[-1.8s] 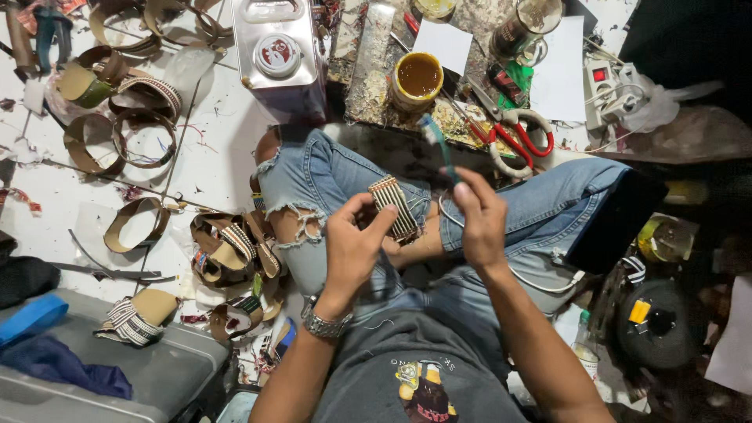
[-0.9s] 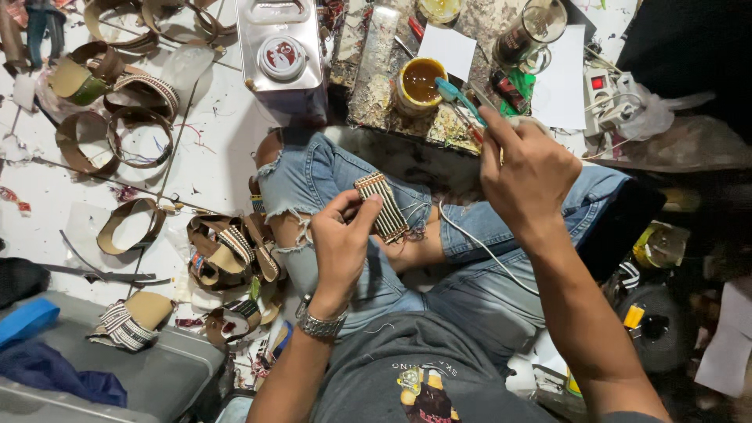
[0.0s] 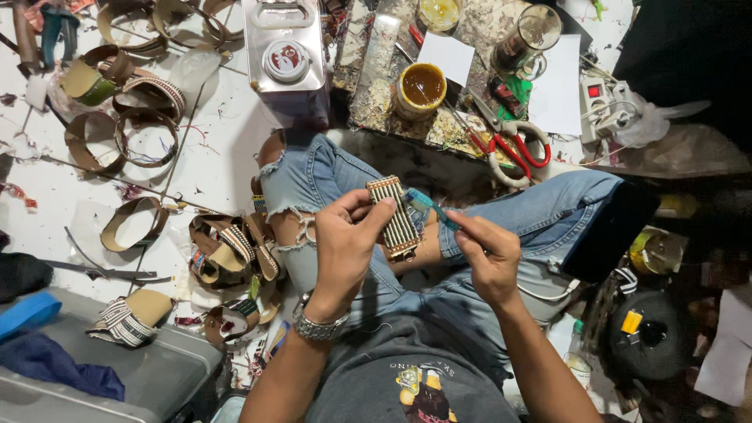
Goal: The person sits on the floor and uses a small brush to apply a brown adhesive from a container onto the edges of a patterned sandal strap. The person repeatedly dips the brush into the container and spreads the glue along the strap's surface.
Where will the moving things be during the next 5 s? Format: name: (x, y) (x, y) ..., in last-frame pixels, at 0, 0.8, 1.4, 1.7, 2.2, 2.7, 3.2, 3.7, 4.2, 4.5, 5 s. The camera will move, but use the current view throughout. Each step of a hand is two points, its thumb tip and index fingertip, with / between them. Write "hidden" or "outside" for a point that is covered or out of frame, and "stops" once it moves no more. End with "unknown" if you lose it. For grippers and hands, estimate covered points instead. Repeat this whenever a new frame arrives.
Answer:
teal toothbrush: (441, 214) (450, 225) (442, 215) (448, 222) (450, 230) (450, 230) (447, 235) (449, 241) stops
left hand: (396, 198)/(392, 195) (394, 201)/(391, 198) (397, 206)/(394, 203) (395, 204)/(393, 201) (395, 198)/(395, 194) (393, 197)/(390, 193) (385, 194)/(385, 189) (391, 196)/(388, 188) (392, 196)/(389, 192) (380, 195)/(379, 190) (378, 194)/(376, 188)
right hand: (454, 233)/(447, 213) (472, 236)/(462, 220) (466, 229)/(457, 214) (475, 235)/(465, 224) (470, 242)/(460, 229) (475, 243)/(465, 231) (469, 249)/(459, 235) (482, 251)/(469, 238) stops

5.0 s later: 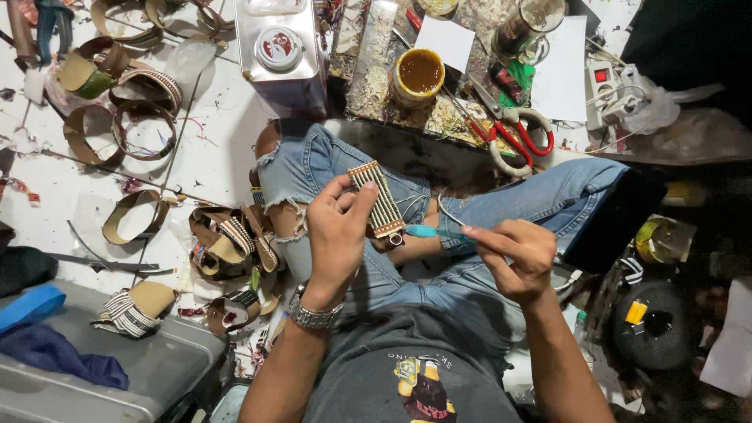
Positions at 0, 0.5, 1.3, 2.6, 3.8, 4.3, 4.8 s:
teal toothbrush: (442, 233) (450, 225) (493, 201) (463, 201) (445, 90) (463, 119) (448, 197)
striped and brown sandal strap: (378, 201) (376, 199) (389, 203) (426, 197) (367, 173) (366, 177) (380, 184)
left hand: (371, 185)/(371, 179) (370, 181)/(367, 176) (369, 193)/(390, 199) (408, 204)/(426, 205) (374, 185)/(364, 168) (375, 185)/(361, 165) (387, 184)/(375, 168)
right hand: (478, 243)/(464, 230) (478, 237)/(465, 223) (485, 227)/(472, 227) (464, 241)/(458, 247) (468, 111)/(461, 100) (483, 148)/(476, 125) (463, 214)/(454, 195)

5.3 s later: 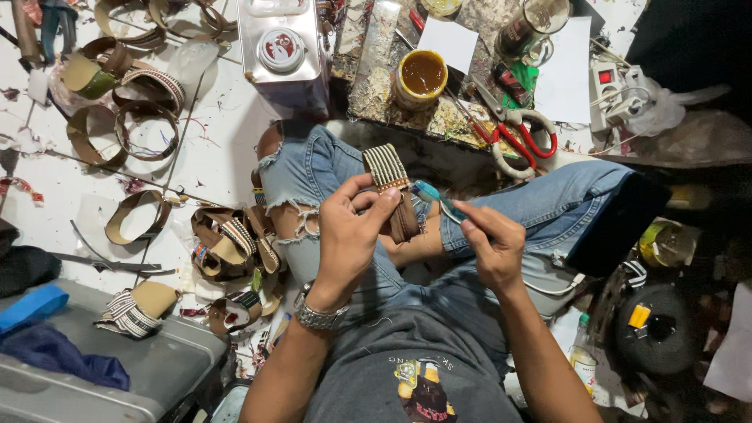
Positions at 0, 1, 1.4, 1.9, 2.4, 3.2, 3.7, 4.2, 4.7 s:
teal toothbrush: (445, 203) (449, 205) (449, 205) (451, 216) (451, 206) (453, 218) (459, 221) (448, 220) (448, 228)
right hand: (461, 220)/(454, 202) (475, 225)/(465, 205) (474, 223)/(465, 204) (479, 228)/(470, 213) (478, 224)/(469, 208) (477, 231)/(470, 216) (482, 237)/(470, 222) (468, 236)/(459, 220) (476, 241)/(465, 225)

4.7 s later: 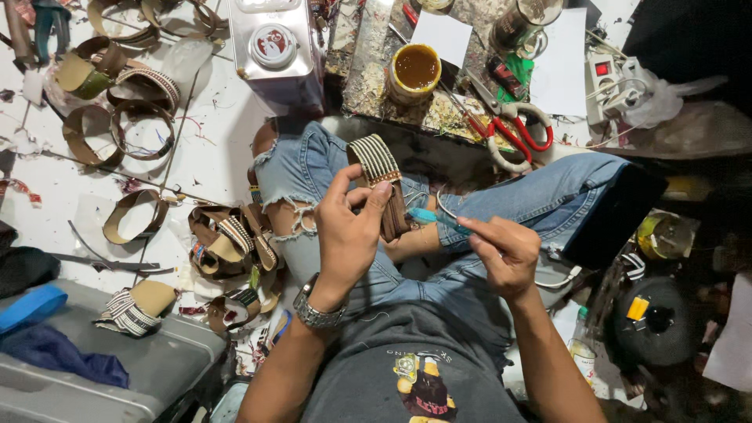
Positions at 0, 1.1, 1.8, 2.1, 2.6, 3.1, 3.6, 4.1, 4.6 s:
teal toothbrush: (443, 222) (436, 186) (447, 86) (437, 72) (453, 79) (449, 106) (448, 195) (444, 206) (445, 207)
striped and brown sandal strap: (380, 183) (409, 197) (380, 187) (374, 196) (382, 194) (380, 183) (385, 180) (389, 187) (389, 190)
left hand: (386, 186)/(369, 167) (415, 203)/(411, 194) (388, 199)/(381, 186) (385, 205)/(381, 189) (386, 200)/(386, 190) (383, 180)/(376, 167) (392, 190)/(373, 166) (395, 197)/(379, 172) (391, 200)/(379, 173)
right hand: (470, 235)/(459, 219) (418, 214)/(420, 207) (473, 111)/(468, 92) (463, 101)/(449, 80) (478, 110)/(466, 88) (468, 140)/(459, 119) (466, 215)/(448, 203) stops

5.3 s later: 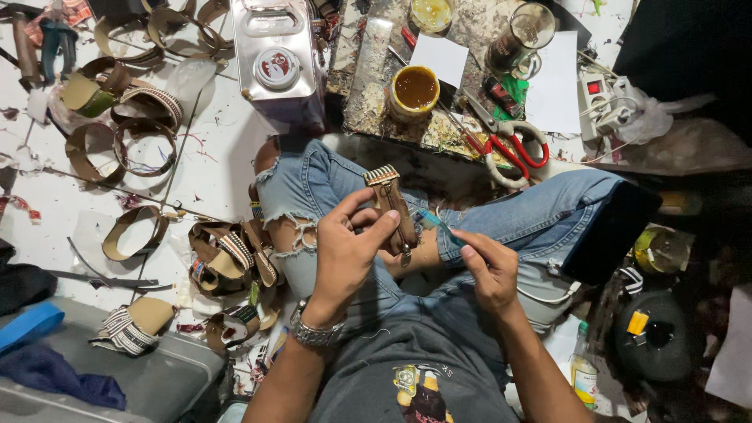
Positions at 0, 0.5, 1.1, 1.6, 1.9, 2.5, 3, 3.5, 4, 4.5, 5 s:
teal toothbrush: (447, 230) (453, 230) (451, 234) (458, 235) (450, 236) (452, 239) (476, 242) (444, 207) (465, 128) (438, 98) (453, 120)
striped and brown sandal strap: (391, 209) (394, 210) (394, 209) (393, 209) (394, 212) (393, 214) (393, 213) (404, 212) (384, 214) (374, 200) (377, 199)
left hand: (394, 213)/(381, 191) (397, 216)/(382, 193) (396, 213)/(378, 191) (396, 212)/(379, 190) (398, 214)/(381, 193) (397, 214)/(382, 192) (395, 210)/(377, 191) (415, 226)/(411, 217) (389, 210)/(383, 201) (383, 205)/(374, 194) (386, 197)/(376, 191)
right hand: (464, 246)/(450, 230) (478, 240)/(466, 223) (479, 244)/(467, 228) (482, 248)/(471, 232) (479, 245)/(467, 230) (481, 249)/(468, 234) (486, 252)/(473, 237) (413, 233)/(414, 224) (480, 158)/(480, 137) (457, 115)/(451, 108) (475, 144)/(466, 132)

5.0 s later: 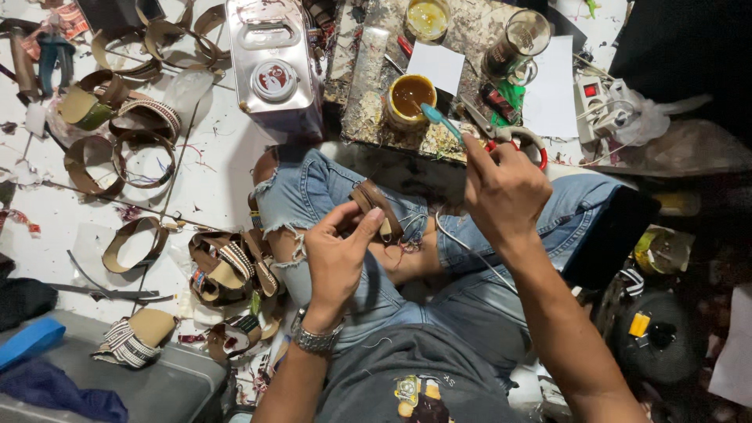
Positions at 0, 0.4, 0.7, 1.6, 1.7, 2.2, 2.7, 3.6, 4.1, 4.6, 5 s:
teal toothbrush: (451, 129) (445, 211) (436, 221) (447, 233) (448, 229) (449, 230) (449, 233) (450, 227) (460, 233) (453, 230) (452, 238)
striped and brown sandal strap: (377, 210) (390, 220) (396, 226) (397, 225) (397, 225) (399, 230) stops
left hand: (386, 209)/(376, 202) (389, 216)/(383, 206) (399, 221)/(391, 210) (402, 220)/(394, 210) (400, 221)/(392, 209) (401, 226)/(393, 214) (401, 222)/(395, 210) stops
right hand: (473, 152)/(465, 140) (461, 230)/(454, 209) (451, 243)/(445, 224) (470, 249)/(463, 233) (474, 244)/(467, 230) (477, 243)/(469, 232) (478, 247)/(468, 233) (484, 244)/(472, 230) (488, 246)/(476, 233) (490, 245)/(476, 231) (488, 249)/(475, 239)

